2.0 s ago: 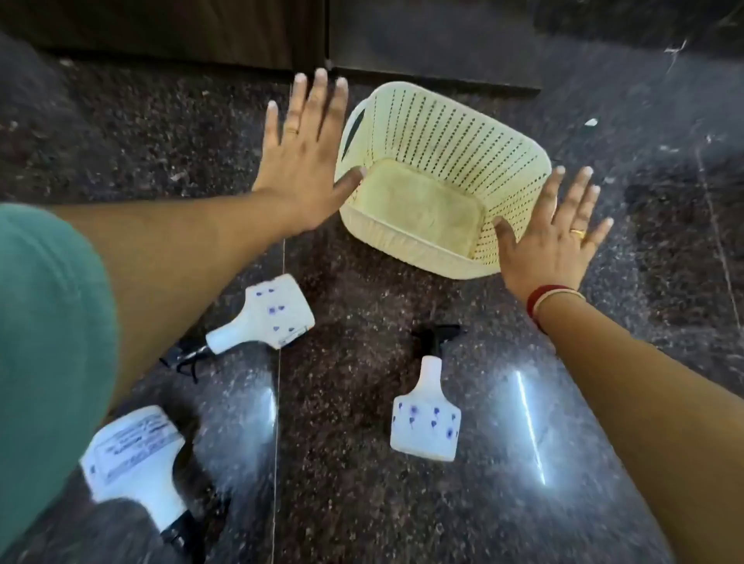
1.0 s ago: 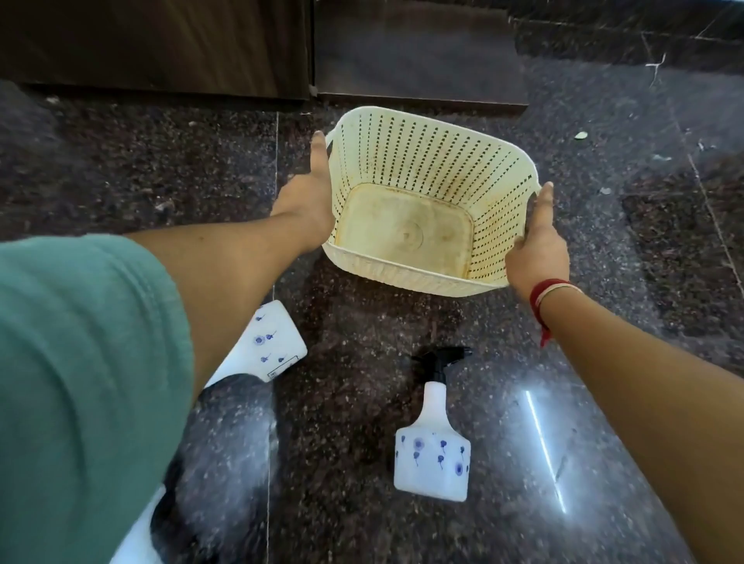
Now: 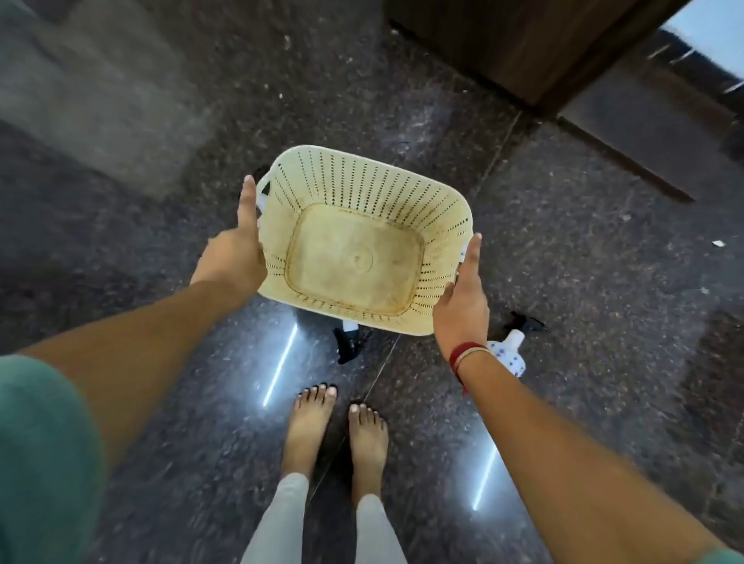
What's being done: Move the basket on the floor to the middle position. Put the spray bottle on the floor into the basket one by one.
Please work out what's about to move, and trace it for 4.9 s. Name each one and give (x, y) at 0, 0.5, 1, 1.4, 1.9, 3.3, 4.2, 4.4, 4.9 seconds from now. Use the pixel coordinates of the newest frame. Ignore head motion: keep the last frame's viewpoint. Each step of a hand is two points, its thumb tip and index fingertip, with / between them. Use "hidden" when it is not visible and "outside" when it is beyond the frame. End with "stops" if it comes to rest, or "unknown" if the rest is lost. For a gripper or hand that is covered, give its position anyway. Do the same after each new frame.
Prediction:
cream perforated plastic basket: (363, 242) (288, 299) (231, 346) (255, 356) (306, 336) (328, 338) (329, 352) (339, 338) (335, 341)
white spray bottle with black trigger: (350, 328) (350, 328) (350, 328) (350, 328) (350, 328) (357, 264) (274, 344) (285, 364) (282, 357)
left hand: (252, 247)/(240, 176) (183, 313)/(153, 247) (135, 349)/(115, 296) (174, 357)/(157, 312) (227, 337)/(215, 292) (254, 338)/(243, 292) (266, 344)/(252, 300) (270, 339)/(256, 299) (268, 336)/(258, 299)
right hand: (453, 290)/(482, 233) (385, 330)/(416, 271) (319, 379)/(344, 334) (330, 390)/(347, 353) (375, 375)/(395, 341) (396, 268)/(399, 274) (307, 336)/(324, 321) (308, 354)/(315, 349) (294, 339)/(303, 337)

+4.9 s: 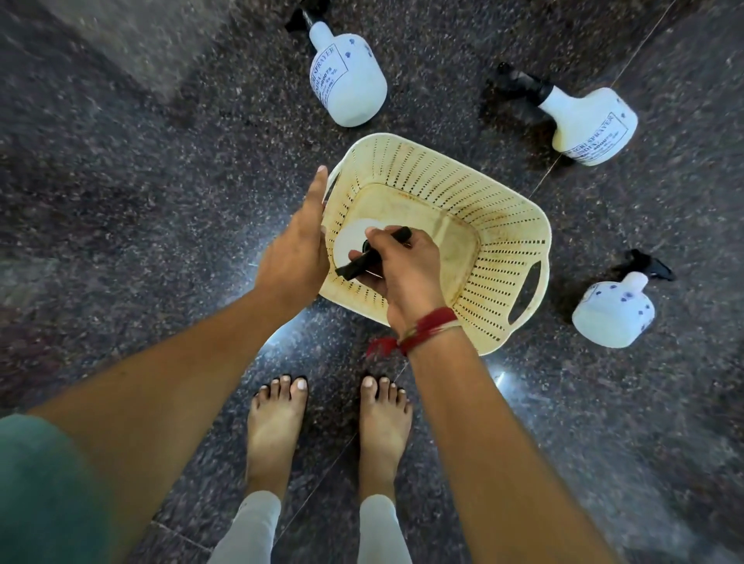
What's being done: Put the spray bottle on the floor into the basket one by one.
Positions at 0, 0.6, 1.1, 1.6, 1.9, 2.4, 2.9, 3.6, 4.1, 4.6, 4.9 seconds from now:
white spray bottle with black trigger: (363, 248) (388, 257) (388, 257) (388, 257) (388, 257) (388, 257) (388, 257) (388, 257) (404, 274) (394, 268) (376, 253)
white spray bottle with black trigger: (615, 312) (615, 312) (611, 309) (650, 265) (599, 229) (441, 281) (432, 283) (431, 288) (440, 291) (438, 290) (432, 286)
left hand: (326, 226)/(319, 162) (327, 202)/(313, 154) (431, 234)/(428, 196) (419, 240)/(421, 211) (471, 184)/(472, 182) (473, 228)/(474, 220) (446, 298)/(451, 274) (378, 261)/(373, 210) (368, 274)/(387, 284) (403, 291)/(385, 254) (360, 255)/(373, 227)
right hand: (367, 232)/(382, 232) (425, 215)/(453, 210) (599, 287)/(671, 289) (651, 245)/(680, 262) (539, 247)/(640, 200) (406, 300)/(462, 250) (506, 290)/(483, 275) (455, 281)/(471, 271) (451, 277)/(471, 271) (447, 283)/(466, 284) (451, 287)/(462, 287)

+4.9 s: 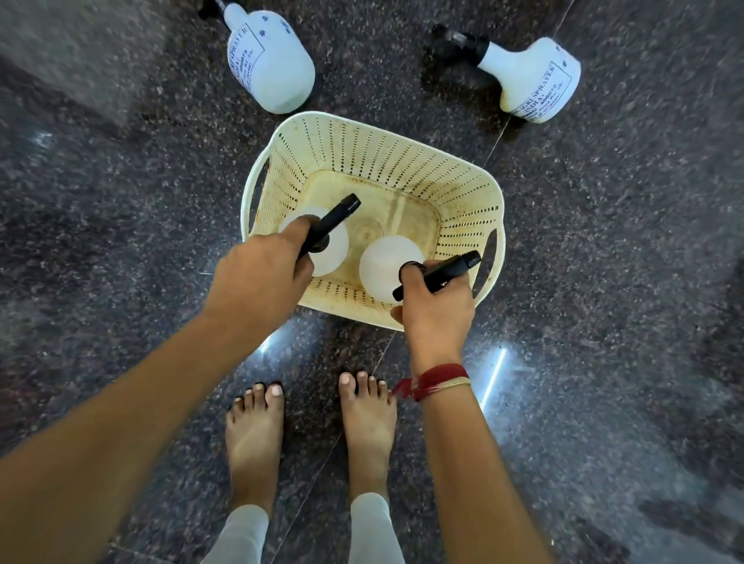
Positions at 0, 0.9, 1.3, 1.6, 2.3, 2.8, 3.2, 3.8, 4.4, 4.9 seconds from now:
white spray bottle with yellowed base: (536, 79) (536, 79) (536, 79) (536, 79) (543, 75) (528, 78) (504, 108) (455, 172) (452, 198) (446, 222)
white spray bottle with black trigger: (270, 60) (270, 60) (270, 60) (270, 60) (279, 58) (274, 79) (272, 90) (269, 106) (232, 36) (298, 110)
left hand: (301, 246)/(312, 214) (307, 244)/(308, 224) (322, 242)/(296, 208) (307, 125)/(269, 66) (299, 67)/outside (274, 16)/(252, 38) unknown
right hand: (405, 267)/(418, 265) (383, 255)/(412, 265) (409, 239)/(440, 258) (459, 166)/(510, 144) (484, 88)/(499, 27) (527, 41)/(555, 16) unknown

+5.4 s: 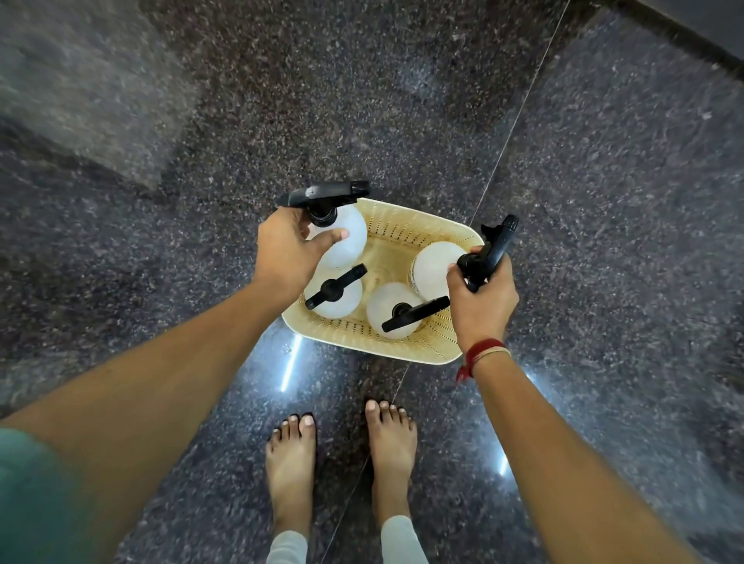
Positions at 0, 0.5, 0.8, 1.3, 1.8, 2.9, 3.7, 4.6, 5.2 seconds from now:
white spray bottle with yellowed base: (442, 271) (426, 261) (420, 261) (416, 263) (414, 264) (424, 268) stops
white spray bottle with black trigger: (337, 235) (360, 236) (372, 245) (366, 254) (370, 256) (380, 257) (376, 256) (368, 257) (381, 264)
left hand: (346, 230)/(331, 215) (372, 237)/(348, 223) (381, 255)/(366, 241) (379, 257)/(358, 228) (377, 233)/(362, 218) (388, 241)/(354, 242) (388, 241)/(350, 199) (370, 261)/(332, 239) (395, 236)/(363, 234)
right hand: (454, 266)/(470, 249) (439, 259)/(445, 254) (431, 253)/(436, 254) (420, 236)/(431, 250) (432, 237)/(455, 252) (439, 236)/(446, 267) (439, 247)/(465, 255) (392, 293)/(410, 308) (390, 303)/(405, 306)

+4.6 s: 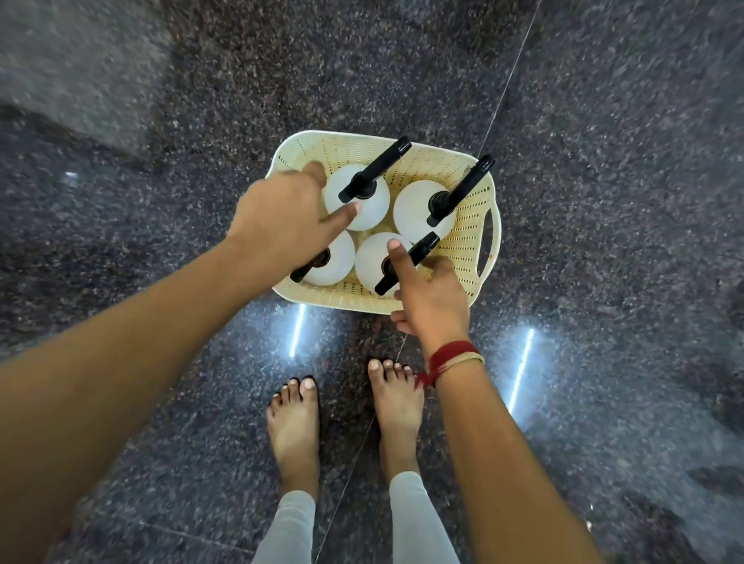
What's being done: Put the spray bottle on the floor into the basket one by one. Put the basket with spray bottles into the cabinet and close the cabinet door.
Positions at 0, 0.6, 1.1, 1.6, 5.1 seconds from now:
white spray bottle with black trigger: (385, 263) (388, 263) (386, 264) (386, 263) outside
white spray bottle with black trigger: (357, 197) (374, 205) (361, 200) (362, 199) hidden
left hand: (360, 201)/(315, 179) (389, 171)/(352, 172) (273, 182)/(231, 140) (281, 210)/(251, 183) unknown
right hand: (387, 236)/(411, 257) (386, 251)/(404, 254) (507, 233)/(588, 219) (477, 223)/(479, 222) outside

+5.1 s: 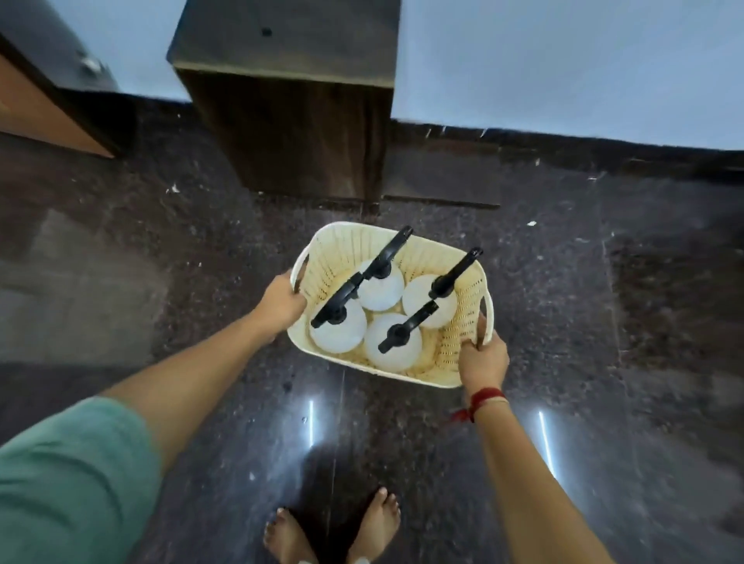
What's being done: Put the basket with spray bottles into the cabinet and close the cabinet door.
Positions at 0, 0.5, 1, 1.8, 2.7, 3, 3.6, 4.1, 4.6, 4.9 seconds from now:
cream perforated plastic basket: (391, 305) (436, 223) (455, 178) (463, 211) (457, 237) (420, 239) (363, 258) (339, 239) (329, 223) (308, 193)
white spray bottle with black trigger: (338, 323) (387, 230) (412, 190) (415, 219) (404, 245) (369, 253) (314, 271) (295, 255) (286, 239) (270, 211)
white spray bottle with black trigger: (393, 341) (432, 253) (455, 203) (457, 236) (447, 263) (414, 266) (358, 283) (338, 263) (329, 246) (306, 213)
white spray bottle with yellowed base: (430, 300) (469, 219) (483, 170) (484, 203) (474, 231) (437, 232) (380, 252) (356, 232) (346, 213) (321, 186)
white spray bottle with black trigger: (379, 285) (427, 196) (446, 152) (446, 184) (434, 213) (394, 218) (338, 239) (314, 222) (304, 205) (284, 178)
dark wooden cabinet door: (285, 137) (285, 137) (285, 137) (285, 137) (245, 141) (242, 158) (203, 185) (169, 187) (150, 200) (150, 200)
right hand: (468, 346)/(463, 327) (498, 249)/(503, 237) (512, 201)/(518, 186) (516, 218)/(523, 204) (497, 247)/(507, 234) (460, 248)/(467, 233) (396, 267)/(403, 253) (372, 242)/(378, 230) (365, 219)/(369, 205) (353, 206)/(348, 193)

